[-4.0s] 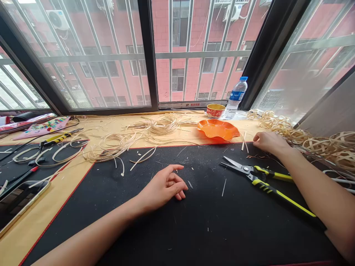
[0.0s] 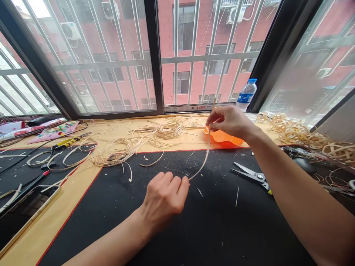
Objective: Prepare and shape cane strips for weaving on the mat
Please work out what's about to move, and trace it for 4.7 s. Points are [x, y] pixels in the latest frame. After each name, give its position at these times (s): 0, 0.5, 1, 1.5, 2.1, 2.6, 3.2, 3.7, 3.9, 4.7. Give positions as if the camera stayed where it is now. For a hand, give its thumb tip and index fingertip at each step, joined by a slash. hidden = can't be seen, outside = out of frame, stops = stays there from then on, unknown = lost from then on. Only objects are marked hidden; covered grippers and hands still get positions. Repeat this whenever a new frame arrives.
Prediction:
long flat cane strip: [204, 163] [190, 176] [177, 162] [190, 174] [188, 175] [188, 187] [191, 177] stops
left hand: [186, 183]/[186, 181] [201, 202]/[201, 199] [181, 178]/[187, 179] [196, 197]/[194, 196] [192, 198]/[191, 200] [191, 207]/[187, 199] [129, 149]/[133, 151] [127, 145]/[130, 145] [119, 138]/[120, 136] [105, 151]/[112, 147]
right hand: [210, 127]/[208, 126] [195, 149]/[194, 145] [192, 176]/[191, 174] [224, 194]/[225, 194] [211, 194]/[213, 202] [183, 181]/[180, 164] [193, 163]/[188, 162] stops

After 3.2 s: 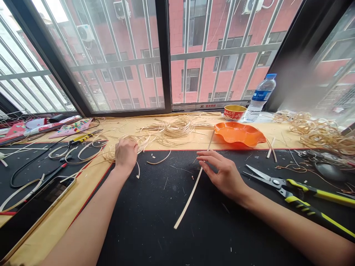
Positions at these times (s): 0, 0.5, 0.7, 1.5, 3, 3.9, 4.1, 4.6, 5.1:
long flat cane strip: [199, 177] [199, 177] [198, 177] [199, 178] [199, 178] [197, 182] [197, 182] [198, 181] [194, 185]
curled cane strip: [138, 166] [138, 166] [138, 166] [138, 166] [131, 148] [197, 160] [197, 161] [197, 164] [181, 139]
left hand: [137, 146]/[140, 148] [135, 142]/[138, 142] [128, 135]/[129, 133] [115, 147]/[121, 144] [118, 134]/[126, 136] [189, 179]/[186, 185] [187, 177]/[191, 187] [187, 173]/[189, 174] [170, 151]/[172, 152]
right hand: [201, 163]/[196, 161] [201, 163]/[197, 163] [201, 164]/[196, 164] [202, 164]/[196, 164] [202, 165]/[196, 164] [194, 166]/[192, 165] [195, 165]/[194, 168] [196, 162]/[197, 167] [192, 177]/[188, 177]

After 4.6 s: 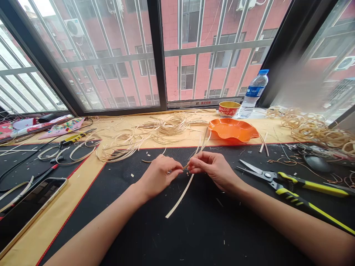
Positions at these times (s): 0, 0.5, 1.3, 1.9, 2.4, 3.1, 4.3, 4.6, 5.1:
long flat cane strip: [191, 178] [188, 182] [192, 177] [193, 175] [192, 177] [192, 171] [197, 171] [197, 167] [196, 172]
short curved cane strip: [164, 152] [164, 152] [164, 152] [161, 155] [162, 157] [180, 163] [183, 154] [189, 169] [194, 170]
curled cane strip: [190, 160] [173, 136] [132, 147] hidden hidden hidden hidden hidden hidden
left hand: [181, 170]/[183, 171] [163, 148]/[165, 150] [130, 145]/[131, 149] [158, 156]/[153, 159] [155, 159]/[157, 163] [164, 159]/[172, 166] [187, 163]/[184, 163] [198, 171]/[191, 173] [199, 181]/[198, 187]
right hand: [189, 159]/[191, 164] [186, 174]/[182, 174] [188, 180]/[188, 173] [188, 179]/[188, 172] [189, 179]/[187, 172] [197, 151]/[195, 151] [195, 157]/[193, 150] [197, 154]/[199, 153] [196, 155]/[199, 151]

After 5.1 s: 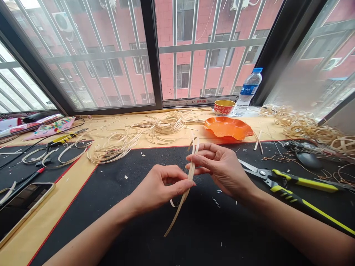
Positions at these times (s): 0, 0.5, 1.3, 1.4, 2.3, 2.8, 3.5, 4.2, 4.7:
long flat cane strip: [191, 174] [154, 145] [129, 135] [135, 138] [169, 145] [171, 148] [148, 132] [113, 113] [155, 142]
short curved cane strip: [189, 174] [158, 162] [139, 150] [145, 153] [166, 156] [165, 154] [145, 140] [112, 122] [148, 135]
bowed cane strip: hidden hidden [167, 134] [178, 134] [178, 180] [176, 184] [183, 160] [190, 155] [185, 169]
left hand: [195, 183]/[194, 190] [164, 147]/[166, 149] [138, 134]/[141, 139] [143, 137]/[147, 142] [177, 158]/[182, 161] [177, 161]/[179, 166] [157, 143]/[156, 150] [129, 131]/[131, 132] [163, 147]/[162, 153]
right hand: [191, 156]/[194, 151] [178, 136]/[179, 141] [170, 136]/[167, 137] [170, 131]/[169, 132] [176, 173]/[178, 167] [171, 181]/[177, 175] [198, 141]/[202, 145] [198, 141]/[200, 138] [195, 143]/[198, 145]

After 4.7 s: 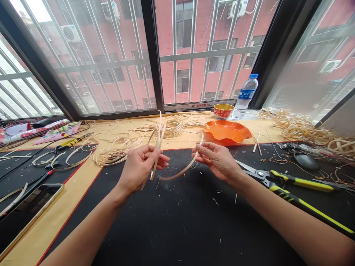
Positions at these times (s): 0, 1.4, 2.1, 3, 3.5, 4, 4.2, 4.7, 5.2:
long flat cane strip: [158, 144] [167, 158] [106, 128] [86, 127] [97, 125] [107, 127] [112, 125] [120, 126] [123, 125]
short curved cane strip: [151, 138] [160, 180] [94, 121] hidden hidden hidden hidden [114, 124] [119, 125]
bowed cane strip: [186, 169] [185, 169] [178, 146] [186, 132] hidden hidden hidden hidden hidden
left hand: [165, 149]/[164, 155] [175, 156]/[171, 162] [120, 130]/[123, 133] [102, 128]/[105, 132] [113, 131]/[115, 132] [119, 133]/[122, 134] [124, 134]/[127, 135] [130, 136]/[133, 137] [133, 137]/[136, 139]
right hand: [194, 145]/[197, 147] [195, 144]/[197, 143] [194, 151]/[190, 155] [163, 144]/[160, 148] [192, 135]/[187, 136] [192, 137]/[184, 136] [190, 139]/[181, 138] [187, 129]/[177, 128] [177, 130]/[175, 130]

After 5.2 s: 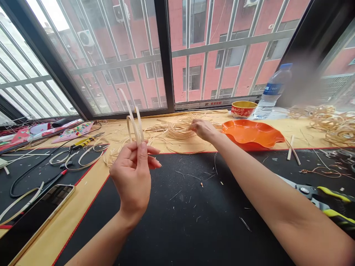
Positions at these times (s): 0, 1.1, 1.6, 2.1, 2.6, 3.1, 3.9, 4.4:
long flat cane strip: [134, 127] [124, 119] [155, 126] [160, 116] [167, 114] [162, 111] stops
short curved cane strip: [129, 127] [118, 120] [147, 118] [155, 113] [155, 113] [149, 110] stops
U-shaped cane strip: [187, 130] [175, 124] [163, 127] [163, 138] [165, 126] [158, 119] stops
left hand: [146, 141]/[149, 143] [141, 137]/[144, 139] [163, 144]/[164, 148] [159, 147]/[164, 154] [165, 150]/[170, 153] stops
right hand: [191, 130]/[189, 130] [178, 87]/[180, 96] [158, 124]/[163, 123] [160, 129]/[160, 128] [176, 119]/[177, 123] [196, 136]/[196, 134] [193, 133]/[193, 133] [195, 130]/[188, 128]

